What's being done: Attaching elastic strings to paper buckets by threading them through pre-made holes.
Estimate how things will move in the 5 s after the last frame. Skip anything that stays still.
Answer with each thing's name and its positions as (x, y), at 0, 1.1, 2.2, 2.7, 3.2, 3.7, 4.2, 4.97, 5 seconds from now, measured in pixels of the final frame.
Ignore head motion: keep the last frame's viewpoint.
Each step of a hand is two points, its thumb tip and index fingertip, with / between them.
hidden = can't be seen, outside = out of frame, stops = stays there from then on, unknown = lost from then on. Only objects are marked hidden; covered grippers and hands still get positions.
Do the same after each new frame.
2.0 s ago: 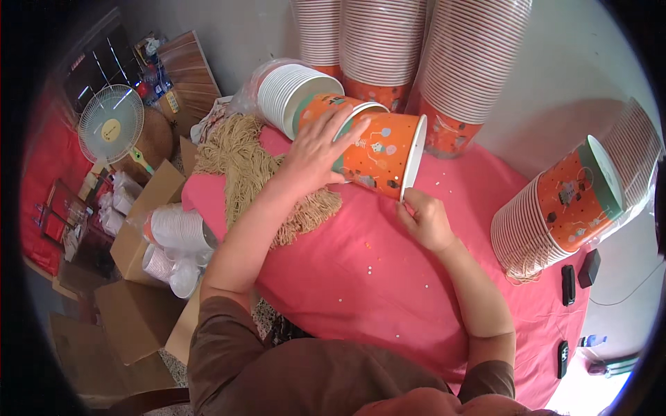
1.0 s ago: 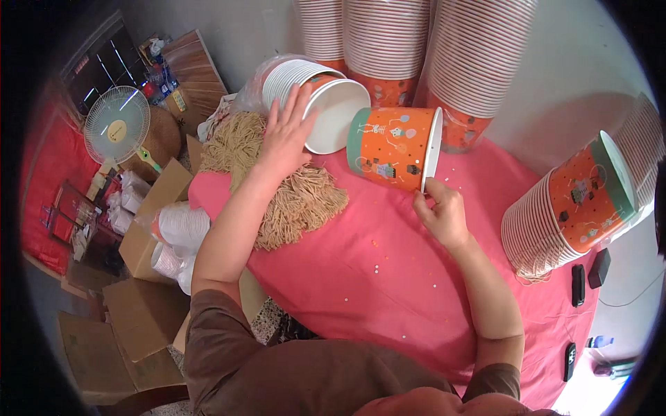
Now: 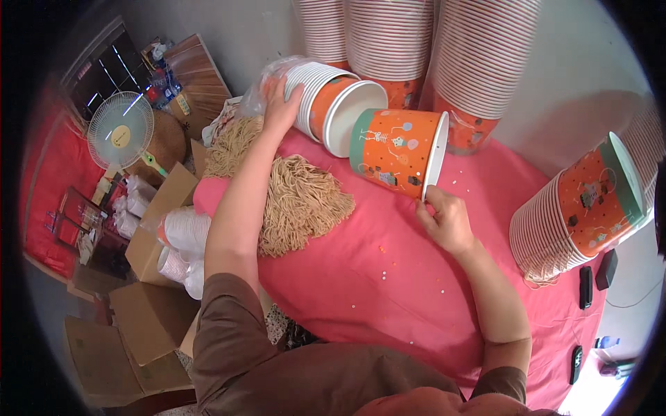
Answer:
orange paper bucket: (401, 152) (387, 146) (464, 205) stops
left hand: (302, 86)/(284, 76) (327, 96)/(307, 78) (313, 173)/(315, 168) (297, 185)/(296, 180) (312, 196)/(312, 190) (313, 201)/(311, 196) (316, 200)/(315, 195) (315, 195)/(312, 190) (314, 194)/(312, 189)
right hand: (422, 203)/(422, 198) (413, 200)/(419, 197) (463, 254)/(469, 243) (435, 253)/(446, 233) stops

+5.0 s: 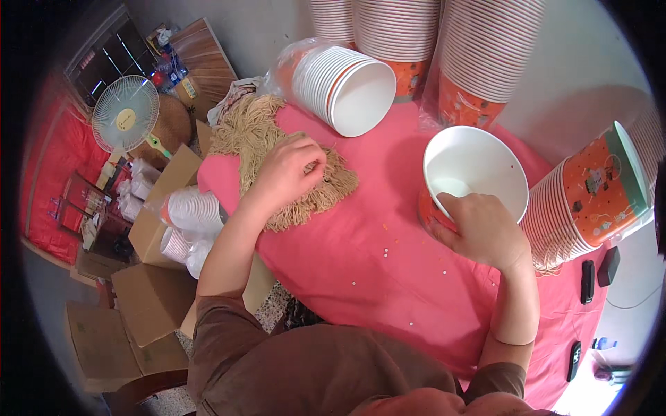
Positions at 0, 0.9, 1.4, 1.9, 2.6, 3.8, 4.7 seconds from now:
tan elastic string: hidden (404, 196) (433, 196) (438, 192) (435, 192) (500, 184) (441, 208)
left hand: (319, 168)/(317, 163) (406, 203)/(403, 197) (425, 202)/(424, 196) (425, 198)/(422, 194) (422, 197)/(421, 191) (405, 192)/(411, 185) (393, 172)/(401, 166)
right hand: (435, 228)/(449, 212) (450, 217)/(450, 187) (450, 191)/(445, 186) (446, 194)/(442, 189) (446, 189)/(446, 187) (622, 174)/(613, 164) (469, 231)/(476, 227)

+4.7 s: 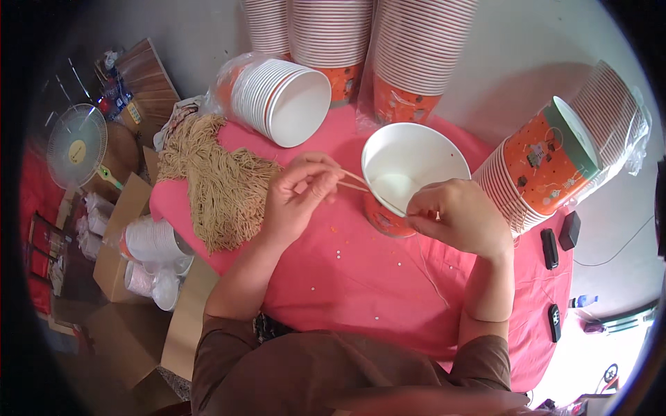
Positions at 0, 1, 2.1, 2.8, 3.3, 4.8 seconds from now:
tan elastic string: (383, 203) (409, 189) (406, 198) (394, 211) (385, 214) (387, 209)
left hand: (332, 175)/(338, 168) (385, 195)/(388, 187) (375, 179)/(381, 175) (382, 186)/(389, 178) (382, 189)/(382, 183) (369, 173)/(379, 173)
right hand: (414, 220)/(420, 216) (404, 179)/(403, 178) (412, 170)/(415, 166) (393, 180)/(396, 176) (394, 181)/(394, 184) (389, 184)/(390, 173)

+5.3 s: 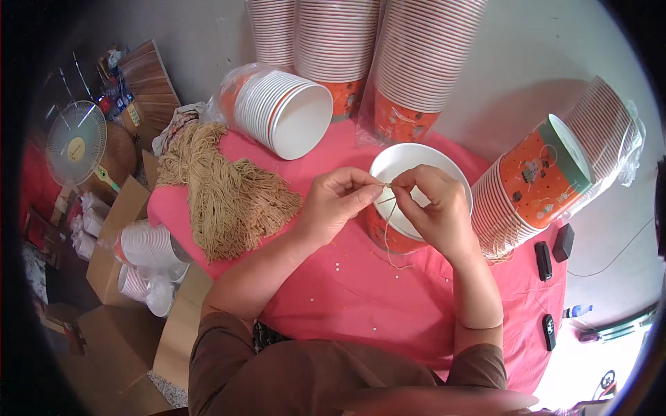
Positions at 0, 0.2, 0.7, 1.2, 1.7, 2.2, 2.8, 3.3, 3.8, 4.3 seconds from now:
orange paper bucket: (416, 197) (416, 197) (416, 197) (416, 197) (416, 197) (416, 197) (415, 198) (416, 196) (372, 196) (374, 194)
tan elastic string: (388, 218) (389, 218) (395, 215) (394, 229) (393, 221) (423, 180) (448, 166) (447, 166) (453, 164) (402, 180)
left hand: (375, 188)/(379, 184) (375, 187)/(378, 183) (370, 188)/(374, 183) (382, 200)/(383, 191) (377, 201)/(379, 193) (378, 201)/(377, 192) (364, 189)/(371, 180) (384, 224)/(375, 201) (326, 163)/(332, 152) (336, 161)/(340, 151)
right hand: (399, 191)/(401, 185) (400, 192)/(403, 187) (407, 191)/(411, 186) (392, 210)/(400, 199) (396, 211)/(396, 195) (437, 188)/(438, 171) (480, 161)/(483, 154) (468, 167)/(473, 161) (515, 183)/(510, 170) (469, 203)/(465, 174)

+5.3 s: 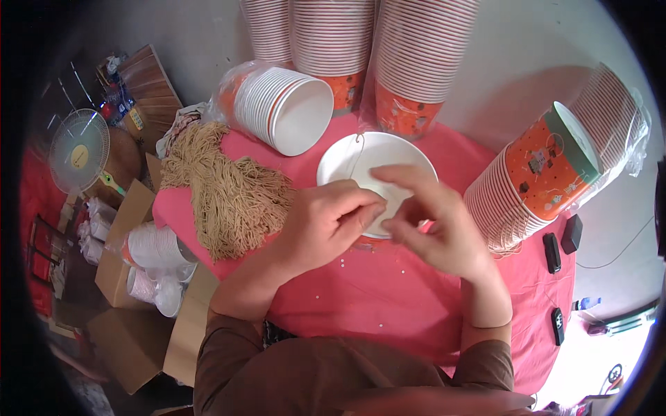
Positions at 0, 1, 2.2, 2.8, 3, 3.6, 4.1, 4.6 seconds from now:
orange paper bucket: (376, 187) (376, 187) (416, 155) (419, 157) (420, 159) (409, 176) stops
tan elastic string: (356, 164) (368, 177) (420, 154) (417, 155) (419, 156) (420, 165) stops
left hand: (376, 206)/(375, 201) (376, 201)/(374, 199) (380, 224)/(383, 223) (383, 225)/(385, 224) (382, 224)/(386, 221) (376, 200)/(375, 190) (382, 213)/(372, 208) (378, 213)/(367, 212)
right hand: (390, 223)/(382, 178) (397, 204)/(393, 197) (418, 217)/(420, 211) (414, 222)/(417, 217) (413, 222)/(412, 218) (401, 221)/(393, 207) (395, 219)/(391, 206) (393, 216)/(385, 196)

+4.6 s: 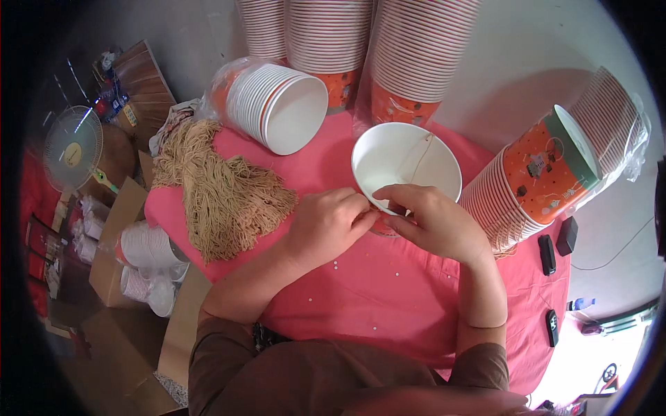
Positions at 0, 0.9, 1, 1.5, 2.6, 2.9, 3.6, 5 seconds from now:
tan elastic string: (418, 164) (392, 202) (384, 204) (408, 177) (377, 182) (420, 167) (385, 193) (384, 196)
left hand: (373, 215)/(361, 214) (331, 177)/(326, 176) (336, 176)/(330, 173) (347, 177)/(344, 171) (364, 191)/(367, 185) (381, 216)/(386, 206) (367, 191)/(376, 195) (368, 199)/(378, 200)
right hand: (388, 219)/(379, 199) (409, 196)/(411, 180) (397, 201)/(396, 184) (365, 214)/(370, 207) (399, 210)/(390, 199) (391, 212)/(381, 201) (388, 203)/(389, 190) (389, 199)/(393, 197)

